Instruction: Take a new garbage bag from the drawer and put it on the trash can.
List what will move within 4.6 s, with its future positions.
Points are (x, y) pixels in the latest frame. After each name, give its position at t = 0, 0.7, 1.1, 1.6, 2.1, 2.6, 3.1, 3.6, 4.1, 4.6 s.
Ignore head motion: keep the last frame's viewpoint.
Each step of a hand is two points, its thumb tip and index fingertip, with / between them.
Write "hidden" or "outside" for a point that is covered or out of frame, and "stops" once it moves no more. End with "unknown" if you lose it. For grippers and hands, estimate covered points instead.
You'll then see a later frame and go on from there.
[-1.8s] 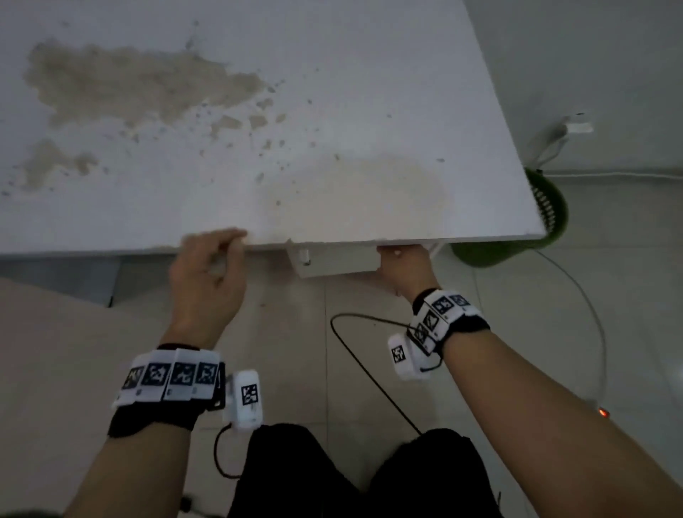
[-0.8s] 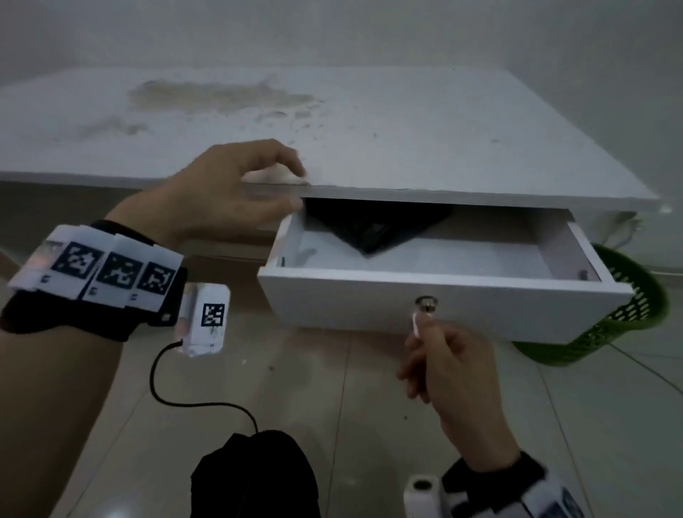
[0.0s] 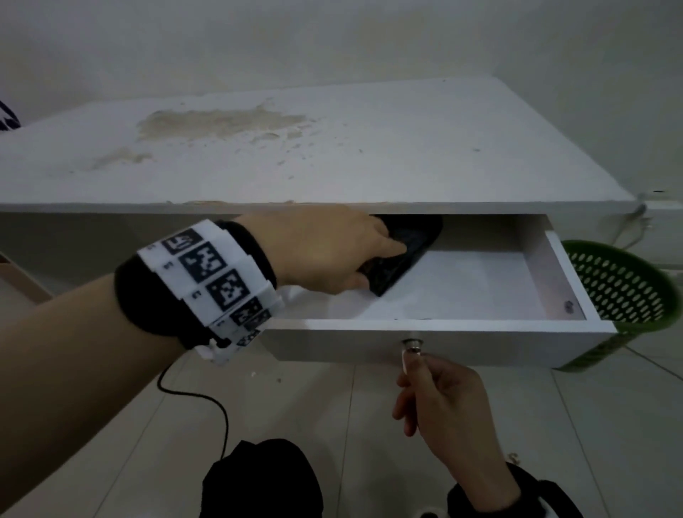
white desk drawer: (438, 310) (434, 317) (425, 310) (416, 287) (385, 229) hidden hidden hidden hidden hidden
black garbage bag: (403, 248) (398, 267) (360, 216) (296, 151) (293, 154) (275, 148) outside outside outside outside
left hand: (372, 279)/(408, 244) (339, 325)/(390, 262) (347, 191)/(352, 180) (254, 195)/(293, 173) (252, 192)/(293, 167) (247, 199)/(278, 180) outside outside outside outside
right hand: (407, 353)/(403, 394) (407, 356)/(398, 389) (401, 350)/(394, 386) (392, 324)/(384, 359) (403, 218)/(391, 240) (415, 271)/(409, 301) unknown

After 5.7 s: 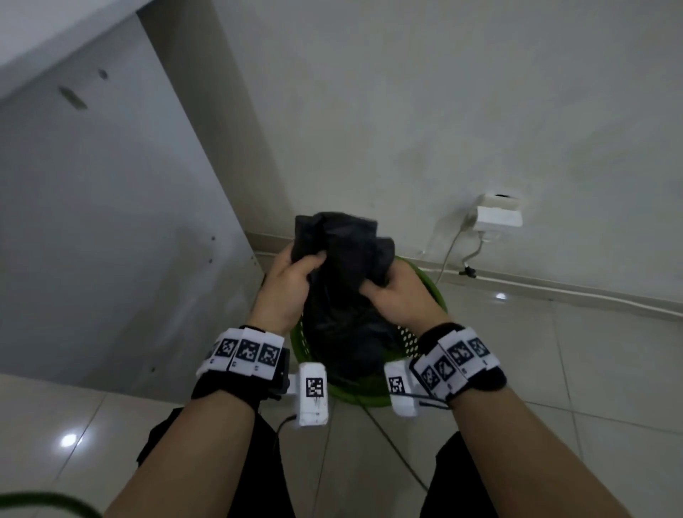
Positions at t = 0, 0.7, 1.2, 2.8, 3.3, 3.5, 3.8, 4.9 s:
black garbage bag: (344, 288) (368, 272) (376, 263) (350, 83) (346, 173) (358, 189) (371, 208) (447, 147)
left hand: (326, 248)/(337, 232) (294, 220)/(300, 223) (365, 246)/(363, 219) (366, 76)/(360, 52) unknown
right hand: (351, 277)/(350, 267) (453, 237)/(461, 230) (386, 236)/(382, 237) (349, 67)/(329, 64) (383, 83)/(380, 88) (412, 133)/(403, 137) (433, 162)/(421, 168) (465, 73)/(452, 68)

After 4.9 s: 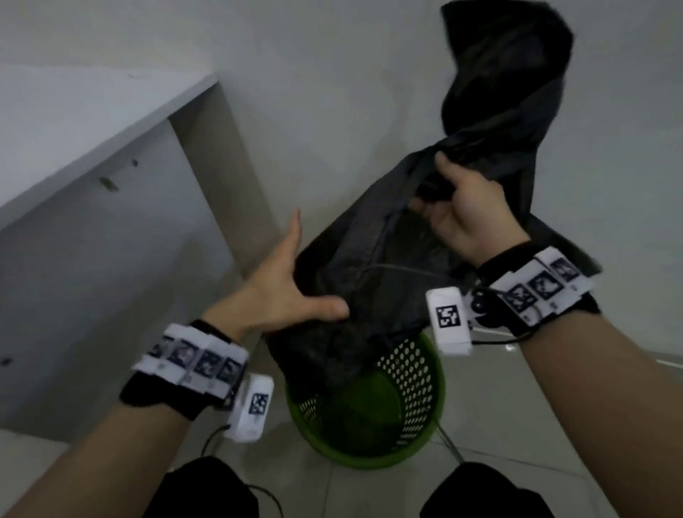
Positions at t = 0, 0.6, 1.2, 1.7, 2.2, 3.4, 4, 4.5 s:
black garbage bag: (422, 219) (372, 257) (326, 231) (329, 289) (356, 256) (357, 308) (365, 363) (362, 365)
left hand: (348, 300)/(302, 208) (361, 225)/(372, 239) (255, 205)/(268, 184) (314, 239)/(337, 243) (358, 277)/(346, 241) (320, 300)/(311, 280) (350, 397)/(348, 360) (325, 320)/(327, 325)
right hand: (433, 160)/(422, 156) (335, 293)/(356, 196) (354, 228)/(370, 185) (353, 248)/(338, 232) (412, 222)/(394, 200) (378, 347)/(383, 331) (359, 352)/(349, 324) (359, 323)/(338, 316)

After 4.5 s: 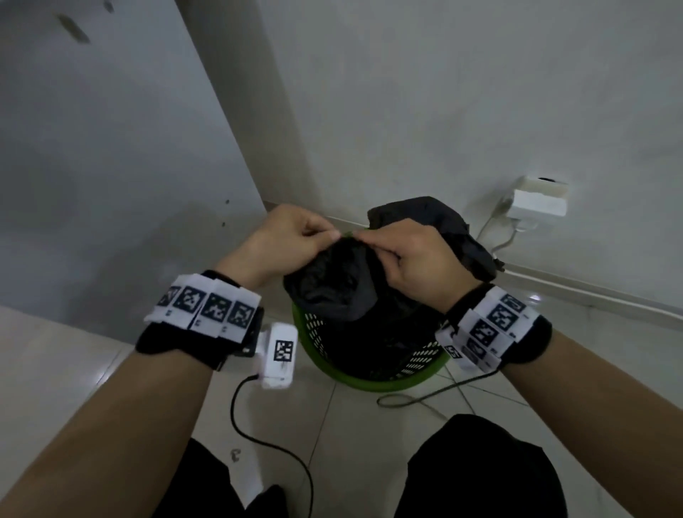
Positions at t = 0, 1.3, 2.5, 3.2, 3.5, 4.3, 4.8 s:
black garbage bag: (374, 288) (372, 339) (388, 276) (378, 293) (370, 302) (369, 325) (368, 372)
green perforated trash can: (371, 320) (371, 320) (371, 320) (371, 320) (371, 320) (371, 320) (349, 398)
left hand: (337, 235)/(340, 241) (255, 273)/(257, 284) (286, 234)/(305, 226) (284, 298)/(287, 288) (267, 307)/(279, 295) (273, 312)/(276, 306) (303, 350)/(308, 320)
right hand: (376, 242)/(351, 232) (518, 284)/(510, 264) (478, 260)/(474, 221) (496, 337)/(482, 308) (469, 362)/(452, 353) (459, 434)/(440, 428) (373, 335)/(354, 331)

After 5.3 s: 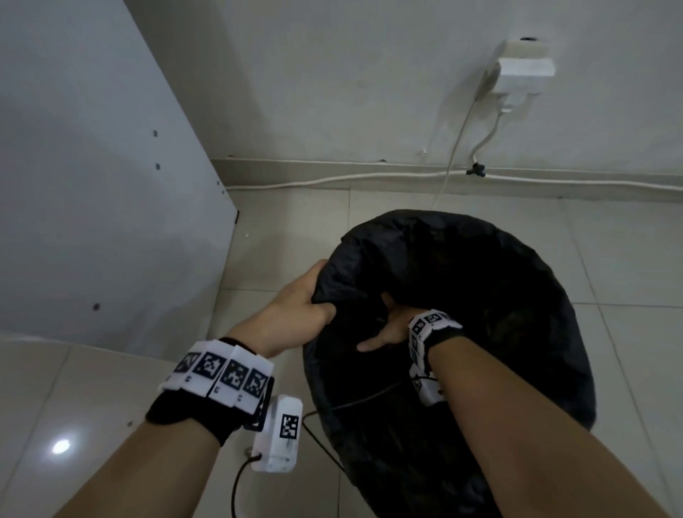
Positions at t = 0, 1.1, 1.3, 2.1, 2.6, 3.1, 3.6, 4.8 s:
black garbage bag: (448, 347) (328, 224) (330, 226) (333, 233) (333, 224) (332, 224) (329, 217) (324, 221)
green perforated trash can: (448, 358) (329, 234) (331, 237) (329, 243) stops
left hand: (327, 315)/(350, 274) (250, 236)/(232, 198) (247, 216)/(240, 203) (328, 308)/(339, 307) (350, 306)/(352, 299) (366, 301)/(379, 304) (367, 295)/(377, 296) (357, 300)/(366, 300)
right hand: (358, 350)/(383, 292) (417, 242)/(410, 237) (414, 281)/(415, 274) (356, 302)/(355, 288) (359, 305)/(353, 307) (371, 301)/(363, 301) (394, 316)/(383, 305) (366, 305)/(365, 307)

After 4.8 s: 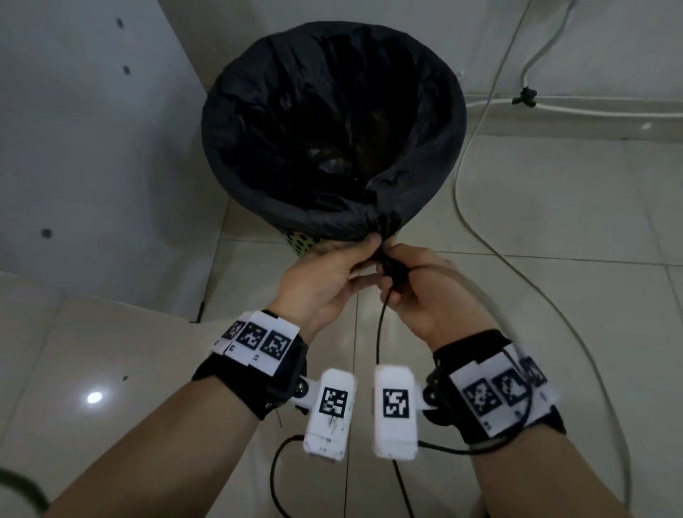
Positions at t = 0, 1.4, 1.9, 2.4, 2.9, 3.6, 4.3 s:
black garbage bag: (334, 133) (333, 130) (331, 126) (338, 130) (338, 130) (339, 129) (347, 117)
left hand: (374, 240)/(386, 240) (366, 234)/(380, 242) (367, 232)/(373, 230) (358, 238)/(368, 246) (369, 236)/(371, 241) (357, 241)/(370, 234) (369, 207)/(376, 179)
right hand: (385, 247)/(385, 248) (383, 241)/(377, 247) (372, 251)/(371, 231) (380, 234)/(370, 242) (376, 233)/(381, 235) (377, 238)/(371, 237) (389, 217)/(395, 211)

